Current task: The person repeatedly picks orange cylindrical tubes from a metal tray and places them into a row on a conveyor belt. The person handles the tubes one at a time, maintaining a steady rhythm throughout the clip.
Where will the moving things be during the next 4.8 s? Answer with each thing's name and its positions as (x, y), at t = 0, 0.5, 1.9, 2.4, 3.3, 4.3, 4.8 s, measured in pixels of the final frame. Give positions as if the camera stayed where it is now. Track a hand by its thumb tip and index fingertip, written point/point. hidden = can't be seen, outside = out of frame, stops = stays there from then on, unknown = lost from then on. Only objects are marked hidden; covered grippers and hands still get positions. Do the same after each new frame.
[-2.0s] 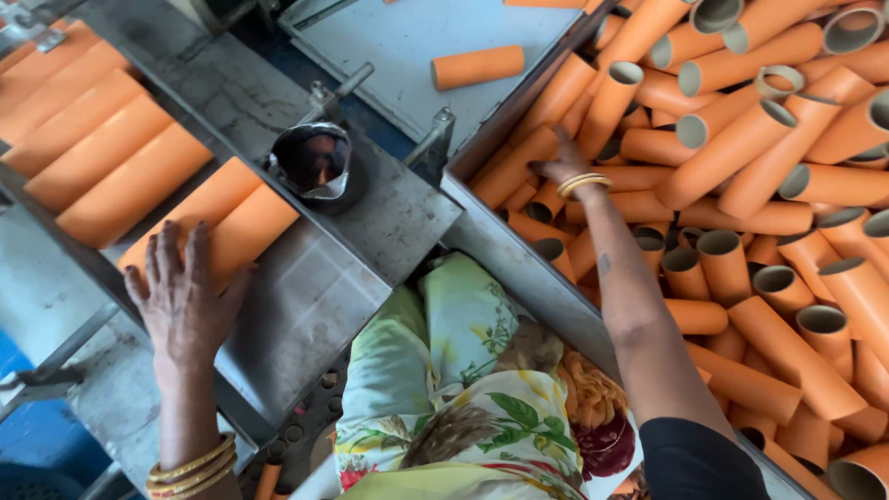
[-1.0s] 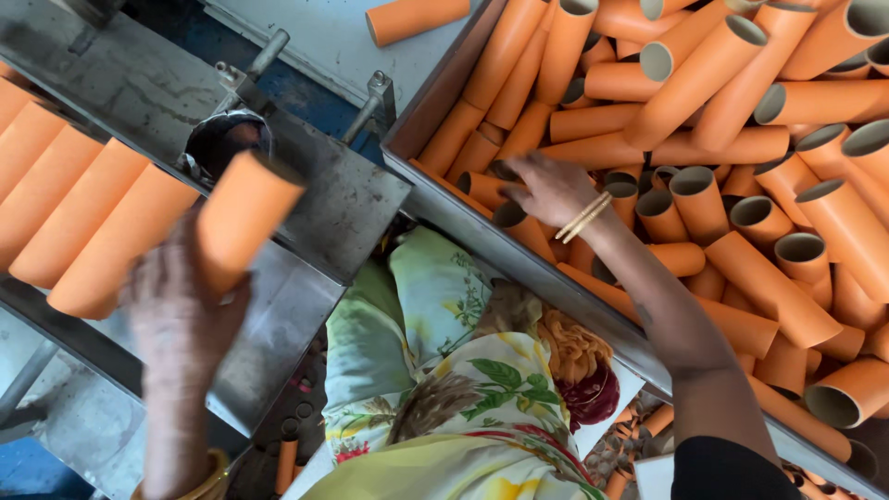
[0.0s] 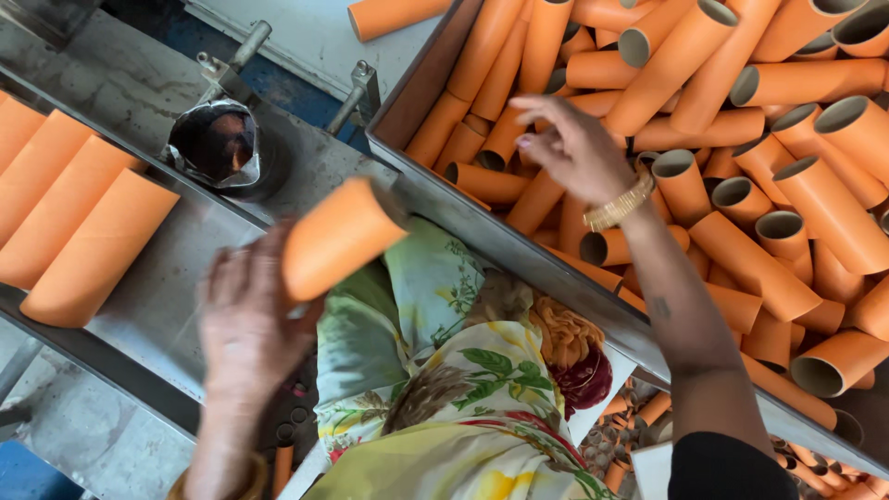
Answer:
orange cardboard tube: (344, 236) (157, 262) (63, 258) (63, 258) (63, 258) (63, 258) hidden
orange cardboard tube: hidden hidden (89, 309) (113, 281) outside stops
orange cardboard tube: hidden hidden (126, 348) (162, 307) outside stops
orange cardboard tube: hidden hidden hidden (643, 184) (167, 247) outside outside
orange cardboard tube: hidden hidden hidden hidden (622, 141) (135, 247) (140, 242)
orange cardboard tube: hidden hidden hidden hidden (627, 183) (191, 273) (185, 279)
left hand: (318, 294)/(282, 221) (170, 312)/(105, 283) (215, 330)/(128, 272) (205, 316)/(125, 280) (156, 323)/(86, 306) (196, 334)/(103, 281) (198, 323)/(112, 285)
right hand: (528, 148)/(522, 108) (564, 200)/(564, 170) (336, 235)/(316, 191) (628, 203)/(630, 168) (653, 150)/(659, 145) (215, 270)/(172, 219) (597, 173)/(610, 160)

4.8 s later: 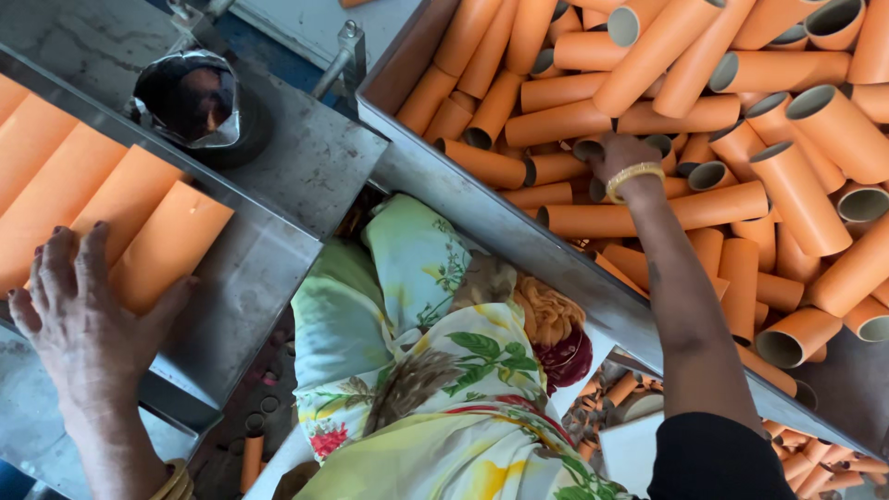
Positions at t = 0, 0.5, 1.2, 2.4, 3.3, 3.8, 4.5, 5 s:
orange cardboard tube: (118, 208) outside stops
orange cardboard tube: (167, 250) (107, 219) outside stops
orange cardboard tube: (594, 153) (654, 151) (222, 235) (24, 229) stops
orange cardboard tube: hidden hidden hidden (297, 248) (89, 263) (7, 246) stops
orange cardboard tube: hidden hidden hidden hidden (642, 94) (153, 268) (127, 252) (61, 244)
orange cardboard tube: hidden hidden hidden hidden (636, 128) (193, 327) (188, 269) (153, 261)
left hand: (188, 290)/(97, 245) (195, 267)/(108, 226) (228, 293)/(166, 228) (288, 303)/(238, 232) (156, 304)/(75, 277) (75, 370)/outside (208, 323)/(121, 276) (195, 321)/(123, 279)
right hand: (587, 158)/(599, 146) (687, 135)/(692, 119) (551, 200)/(548, 162) (526, 103)/(548, 10) (642, 105)/(696, 62) (296, 291)/(246, 208) (482, 113)/(481, 68) (581, 117)/(612, 97)

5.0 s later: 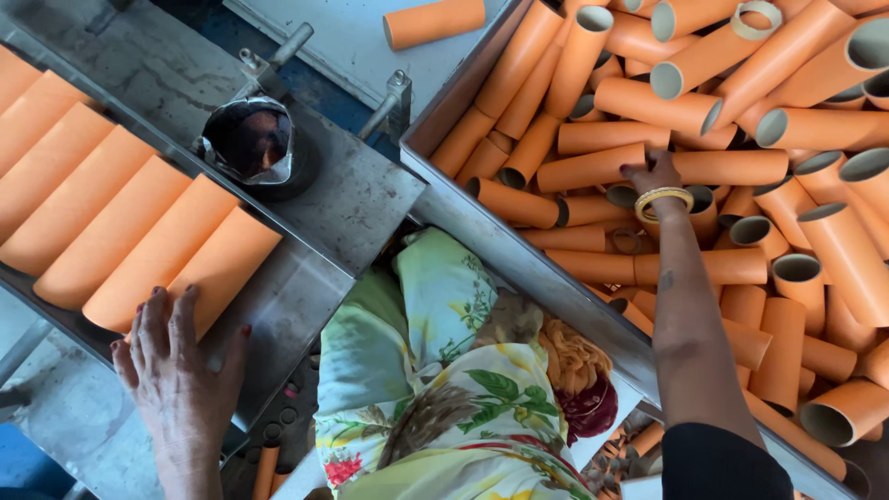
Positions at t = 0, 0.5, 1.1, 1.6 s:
orange cardboard tube: (215, 275) (217, 284) (126, 308) (126, 308)
orange cardboard tube: (611, 137) (599, 149) (564, 104) (296, 348)
orange cardboard tube: (593, 168) (584, 182) (552, 157) (411, 383)
left hand: (243, 332)/(187, 289) (233, 336)/(179, 298) (239, 348)/(187, 315) (331, 366)/(280, 294)
right hand: (619, 164)/(652, 147) (597, 173)/(621, 143) (593, 159)/(610, 136) (458, 368)/(457, 325)

